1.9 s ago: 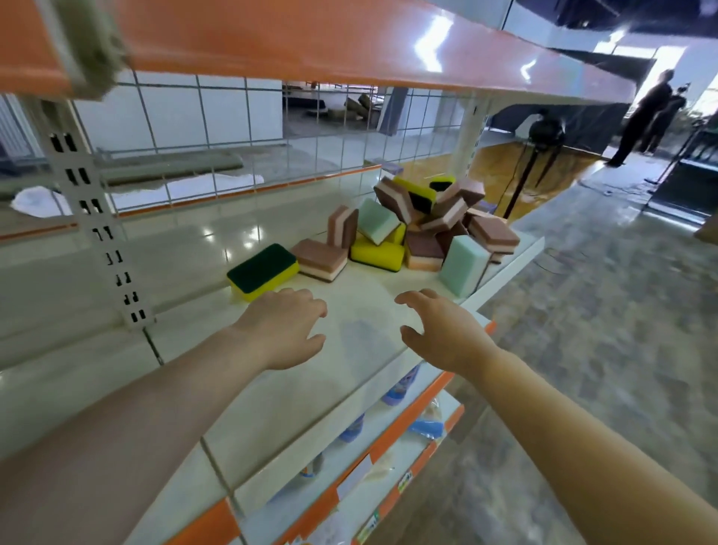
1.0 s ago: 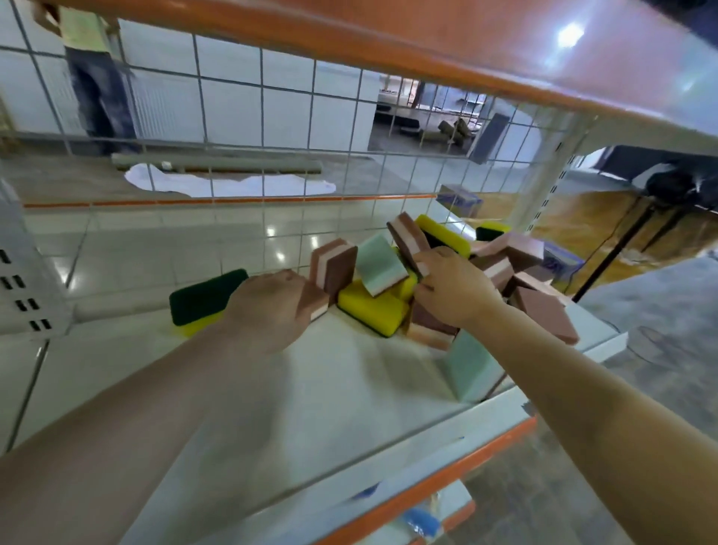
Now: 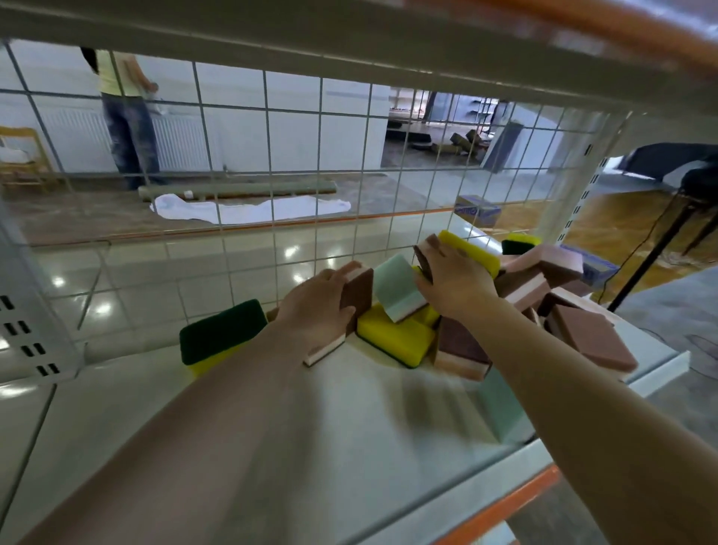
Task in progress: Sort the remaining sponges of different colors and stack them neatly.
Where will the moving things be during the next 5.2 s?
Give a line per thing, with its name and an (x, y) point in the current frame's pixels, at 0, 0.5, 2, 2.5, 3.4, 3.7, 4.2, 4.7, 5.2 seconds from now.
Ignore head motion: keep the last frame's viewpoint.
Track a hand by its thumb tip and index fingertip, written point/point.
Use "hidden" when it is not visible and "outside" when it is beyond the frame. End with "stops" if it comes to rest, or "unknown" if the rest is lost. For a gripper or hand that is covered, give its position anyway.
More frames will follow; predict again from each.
brown and pink sponge: (355, 290) (355, 286) (286, 320) (196, 365) outside outside hidden hidden hidden
brown and pink sponge: (429, 258) (443, 261) (374, 302) (279, 354) outside outside hidden hidden hidden
left hand: (358, 302)/(359, 255) (373, 297)/(341, 266) (299, 344)/(260, 326) (194, 400)/(151, 376) outside outside unknown
right hand: (413, 268)/(420, 236) (432, 277)/(455, 245) (372, 336)/(386, 268) (286, 384)/(291, 310) outside outside unknown

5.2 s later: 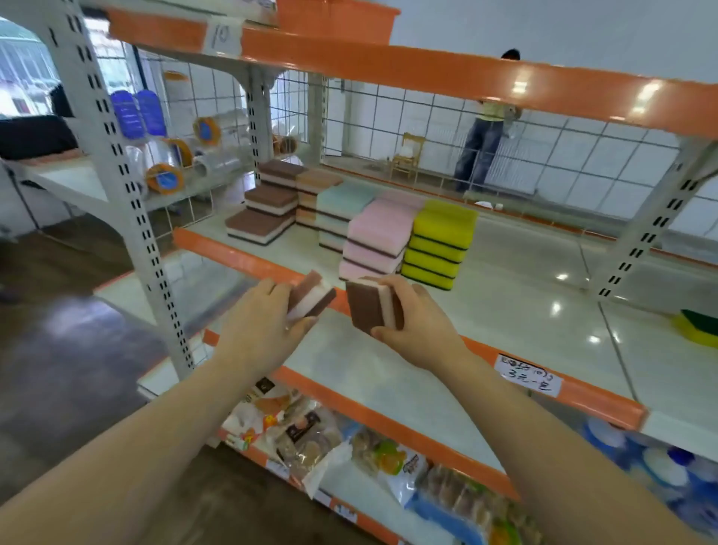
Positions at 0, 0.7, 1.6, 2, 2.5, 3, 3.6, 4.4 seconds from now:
brown and pink sponge: (310, 298) (224, 245) (232, 187) (234, 187) (230, 198) (231, 206) (260, 195) (255, 170)
brown and pink sponge: (372, 305) (295, 258) (290, 247) (296, 251) stops
left hand: (317, 308)/(291, 292) (236, 256)/(213, 248) (243, 199)/(226, 190) (240, 204)/(238, 180) (222, 212)/(234, 192) (220, 210)/(236, 201) (229, 214)/(241, 191) (231, 182)/(238, 171)
right hand: (371, 325)/(376, 275) (288, 267)/(289, 232) (288, 245)/(291, 237) (293, 209)/(295, 202) (259, 220)/(266, 189) (253, 236)/(248, 212) (265, 216)/(276, 192) (260, 188)/(272, 162)

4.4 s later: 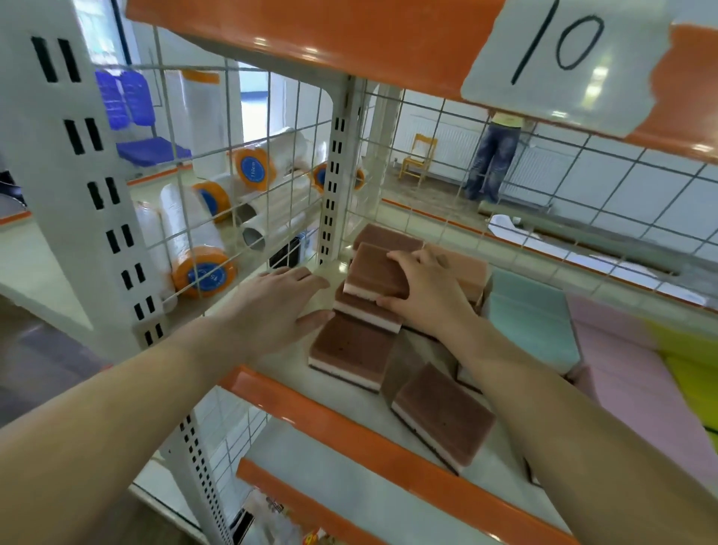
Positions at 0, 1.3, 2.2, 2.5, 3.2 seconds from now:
brown and pink sponge: (442, 416) (442, 416) (433, 414) (436, 413) (430, 372)
left hand: (341, 303)/(341, 269) (350, 309)/(350, 284) (388, 385)/(389, 367) (382, 394)/(383, 377) (386, 390)/(396, 315)
right hand: (374, 295)/(387, 245) (377, 294)/(391, 251) (429, 404)/(447, 358) (437, 446)/(452, 394) (433, 402)/(448, 323)

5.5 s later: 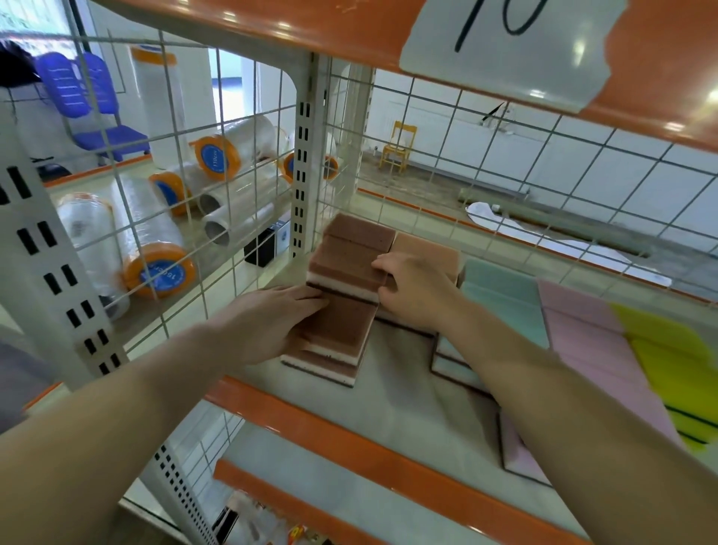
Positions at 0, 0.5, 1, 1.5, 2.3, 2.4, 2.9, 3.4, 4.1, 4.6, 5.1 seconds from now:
brown and pink sponge: (333, 327) (336, 312) (336, 312) (336, 312) (336, 312) hidden hidden hidden hidden hidden hidden
left hand: (305, 328)/(335, 286) (323, 343)/(347, 288) (361, 378)/(380, 324) (452, 386)/(465, 339) outside outside outside outside outside outside outside
right hand: (383, 286)/(373, 273) (379, 295)/(372, 259) (425, 354)/(418, 303) (527, 400)/(509, 346) outside outside outside outside outside unknown

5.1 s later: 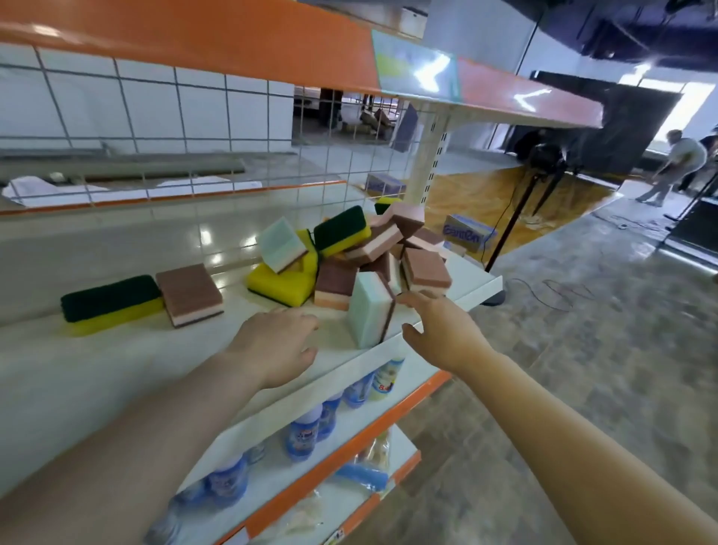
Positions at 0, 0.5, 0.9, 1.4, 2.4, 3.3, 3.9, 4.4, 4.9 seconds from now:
mint green sponge: (280, 245) (280, 245) (280, 245) (287, 241) (265, 243) (81, 363) outside hidden hidden
mint green sponge: (370, 308) (370, 308) (370, 308) (360, 303) (333, 309) (197, 403) outside hidden hidden
left hand: (322, 336)/(323, 314) (286, 282)/(269, 264) (300, 263)/(281, 236) (304, 260)/(280, 228) (270, 271)/(251, 248) (101, 387)/(50, 354) outside unknown
right hand: (401, 320)/(395, 288) (348, 291)/(360, 251) (350, 278)/(354, 263) (341, 276)/(348, 269) (312, 282)/(318, 270) (172, 374)/(177, 340) outside unknown

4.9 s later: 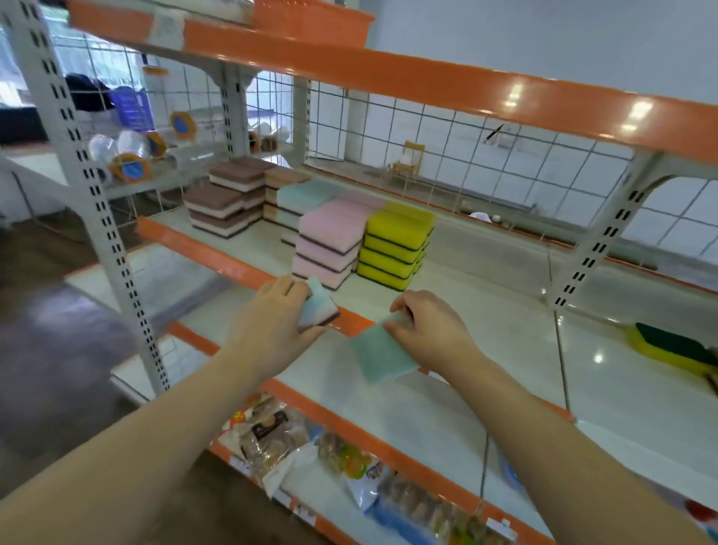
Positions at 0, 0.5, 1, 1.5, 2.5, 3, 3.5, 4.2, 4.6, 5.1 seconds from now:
mint green sponge: (316, 305) (227, 245) (196, 218) (179, 209) (180, 213) (188, 223) (191, 225) (196, 225) stops
mint green sponge: (384, 349) (288, 291) (245, 256) (228, 239) (242, 239) (252, 241) (268, 239) (273, 237) (273, 237) (264, 234)
left hand: (326, 321)/(311, 286) (236, 262)/(219, 234) (206, 229)/(190, 207) (186, 219)/(174, 199) (183, 223)/(178, 203) (185, 242)/(181, 219) (187, 245)/(186, 220) (194, 240)/(193, 216) (197, 235)/(197, 212) (195, 236)/(200, 212)
right hand: (388, 314)/(390, 303) (287, 260)/(292, 254) (247, 225)/(253, 222) (242, 213)/(249, 216) (246, 237)/(256, 237) (246, 246)/(258, 241) (257, 247)/(271, 246) (260, 246)/(275, 245) (259, 247)/(276, 242) (256, 238)/(273, 230)

